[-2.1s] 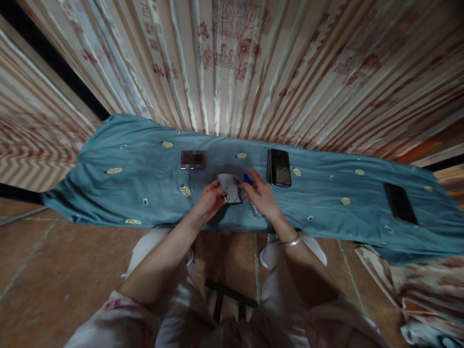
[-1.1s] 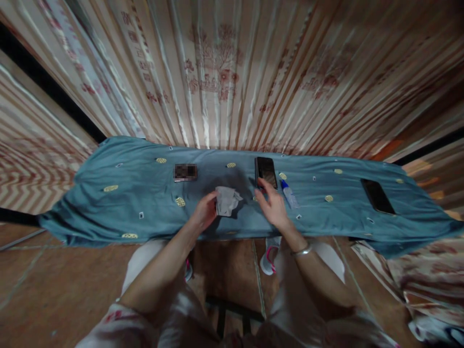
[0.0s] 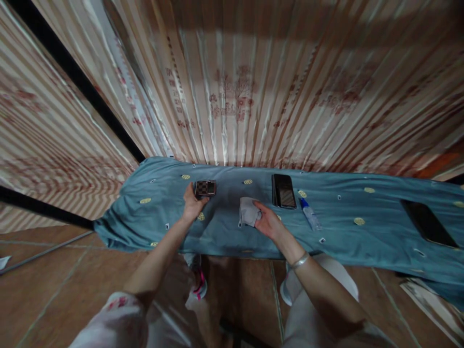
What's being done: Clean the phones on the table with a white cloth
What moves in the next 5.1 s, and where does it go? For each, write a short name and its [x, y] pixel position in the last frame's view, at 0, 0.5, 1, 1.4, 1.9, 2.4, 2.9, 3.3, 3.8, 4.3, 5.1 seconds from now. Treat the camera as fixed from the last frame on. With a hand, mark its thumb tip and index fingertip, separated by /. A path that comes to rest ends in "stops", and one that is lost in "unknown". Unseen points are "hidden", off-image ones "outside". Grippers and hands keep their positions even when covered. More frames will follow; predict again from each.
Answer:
white cleaning cloth: [249, 212] [252, 214] [253, 214] [263, 205] [251, 211] [232, 219] [237, 214] [234, 216] [236, 215] [244, 209] [256, 207]
flip phone with brown checkered case: [205, 189] [206, 188] [214, 199] [238, 214] [239, 207] [237, 205] [232, 206] [237, 207] [232, 205] [241, 214] [252, 223]
left hand: [208, 198]/[194, 183] [207, 198]/[203, 184] [220, 211]/[209, 193] [242, 225]/[230, 203] [246, 214]/[236, 199] [227, 198]/[240, 204] [222, 198]/[236, 198] [227, 199]/[238, 203] [222, 195]/[238, 199] [238, 203]/[249, 203] [238, 202]/[258, 219]
right hand: [251, 204]/[249, 201] [256, 205]/[252, 202] [258, 207]/[254, 202] [268, 202]/[266, 198] [252, 216]/[244, 205] [231, 242]/[231, 214] [237, 230]/[236, 210] [233, 235]/[231, 213] [233, 235]/[235, 211] [240, 223]/[243, 199] [259, 211]/[249, 201]

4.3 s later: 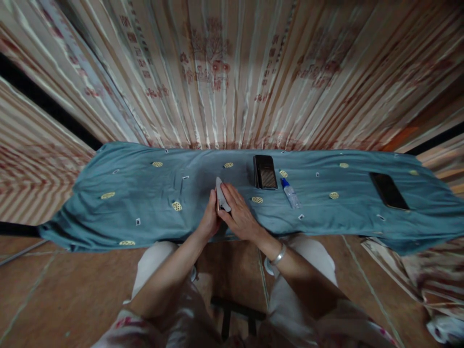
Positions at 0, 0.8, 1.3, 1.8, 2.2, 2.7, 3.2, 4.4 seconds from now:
white cleaning cloth: [222, 195] [235, 192] [220, 209] [231, 196] [233, 190] [228, 191] [217, 200] [223, 203]
flip phone with brown checkered case: [219, 201] [230, 209] [224, 197] [230, 212] [227, 204] [219, 196] [218, 192] [215, 194]
left hand: [215, 189]/[228, 188] [216, 188]/[239, 204] [211, 189]/[225, 197] [223, 193]/[232, 194] [222, 189]/[230, 191] [208, 184]/[222, 187] [209, 182]/[225, 192] [204, 182]/[217, 186]
right hand: [219, 211]/[221, 185] [238, 196]/[227, 187] [220, 220]/[212, 207] [234, 200]/[226, 187] [238, 193]/[228, 185] [233, 197]/[226, 187] [220, 217]/[215, 197] [226, 208]/[220, 198]

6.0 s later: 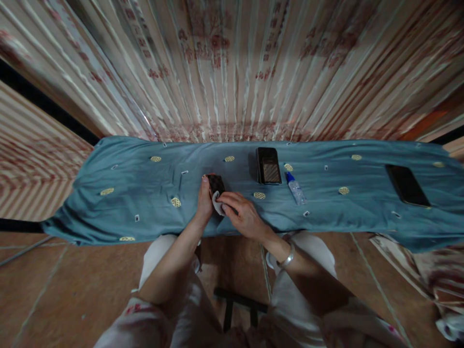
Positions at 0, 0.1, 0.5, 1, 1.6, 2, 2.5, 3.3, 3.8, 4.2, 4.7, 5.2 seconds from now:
white cleaning cloth: [217, 202] [219, 201] [227, 197] [219, 200] [219, 197] [221, 196] [232, 185] [252, 170] [239, 170] [218, 183] [231, 170] [221, 185]
flip phone with brown checkered case: [215, 187] [216, 187] [216, 190] [221, 188] [220, 187] [220, 188] [228, 197] [239, 201] [234, 206] [228, 192] [224, 192] [215, 186]
left hand: [204, 177]/[215, 178] [202, 176]/[215, 177] [203, 175]/[217, 178] [210, 179]/[221, 184] [210, 177]/[223, 184] [211, 178]/[226, 183] [218, 184]/[234, 187] [231, 195]/[247, 202] [231, 194]/[241, 194] [221, 190]/[230, 186] [218, 188]/[231, 189] [205, 182]/[222, 181]
right hand: [225, 205]/[214, 202] [227, 204]/[216, 201] [233, 201]/[223, 196] [223, 205]/[215, 199] [221, 204]/[217, 193] [222, 202]/[219, 192] [235, 189]/[229, 180] [254, 174]/[250, 161] [239, 186]/[237, 166] [224, 200]/[214, 185] [233, 182]/[229, 167] [225, 192]/[216, 184]

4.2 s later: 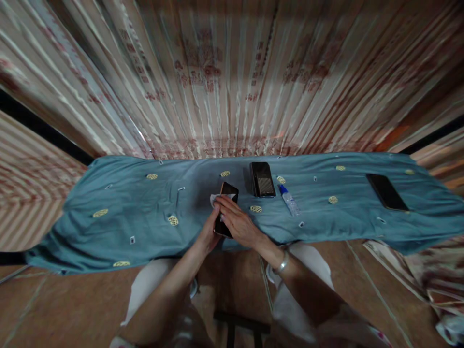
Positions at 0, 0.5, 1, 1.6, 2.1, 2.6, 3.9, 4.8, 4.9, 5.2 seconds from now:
white cleaning cloth: [217, 200] [228, 186] [220, 201] [220, 203] [211, 206] [208, 221] [219, 218] [216, 215] [216, 214] [224, 206]
flip phone with brown checkered case: [226, 208] [223, 208] [214, 203] [213, 202] [219, 206] [207, 204] [204, 205] [199, 200] [203, 200] [217, 207]
left hand: [219, 205]/[228, 201] [217, 205]/[229, 205] [204, 199]/[221, 197] [203, 198]/[219, 196] [204, 201]/[217, 198] [199, 196]/[213, 203] [195, 200]/[210, 199] [193, 198]/[205, 194] [197, 199]/[208, 196] [209, 206]/[220, 200]
right hand: [224, 216]/[213, 201] [231, 198]/[226, 183] [224, 208]/[214, 200] [225, 208]/[216, 202] [220, 215]/[204, 206] [214, 224]/[200, 217] [221, 223]/[214, 216] [218, 219]/[211, 206] [218, 216]/[213, 203] [226, 208]/[221, 196]

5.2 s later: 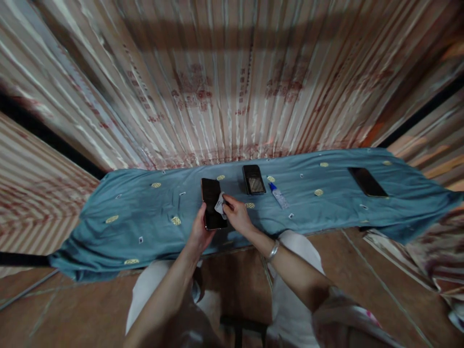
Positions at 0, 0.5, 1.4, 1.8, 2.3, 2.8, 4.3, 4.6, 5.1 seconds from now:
white cleaning cloth: [220, 204] [231, 195] [218, 203] [222, 198] [227, 194] [221, 201] [209, 223] [208, 222] [212, 220]
flip phone with brown checkered case: [213, 204] [225, 215] [222, 223] [222, 222] [221, 213] [213, 204] hidden [205, 203] [203, 203]
left hand: [207, 203]/[216, 198] [218, 213]/[229, 210] [215, 213]/[226, 211] [214, 214]/[229, 214] [215, 210]/[222, 207] [208, 202]/[216, 200] unknown
right hand: [222, 205]/[217, 196] [234, 194]/[227, 186] [222, 204]/[210, 198] [226, 198]/[217, 186] [228, 193]/[223, 185] [221, 202]/[214, 198] [211, 222]/[206, 220] [211, 221]/[205, 216] [215, 220]/[210, 215]

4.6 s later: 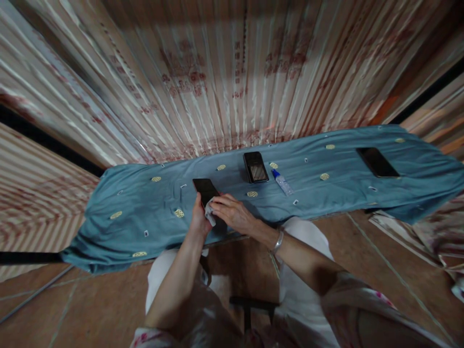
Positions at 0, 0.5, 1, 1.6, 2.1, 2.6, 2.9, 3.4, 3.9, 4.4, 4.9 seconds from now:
white cleaning cloth: [210, 213] [214, 210] [209, 207] [213, 199] [212, 205] [218, 185] [224, 184] [232, 179] [240, 175] [230, 187] [219, 206]
flip phone with brown checkered case: [206, 194] [204, 194] [209, 190] [207, 193] [212, 190] [224, 200] [228, 204] [229, 202] [227, 199] [217, 192] [202, 192]
left hand: [201, 194]/[215, 193] [197, 192]/[213, 189] [201, 193]/[218, 194] [195, 191]/[211, 187] [202, 192]/[216, 192] [220, 195]/[224, 188] [229, 200]/[227, 191] [225, 198]/[227, 191] [218, 195]/[226, 190] [209, 190]/[215, 185] [193, 189]/[208, 186]
right hand: [213, 211]/[207, 207] [217, 211]/[211, 206] [212, 207]/[202, 200] [218, 201]/[207, 194] [218, 208]/[202, 198] [224, 193]/[213, 182] [230, 182]/[221, 172] unknown

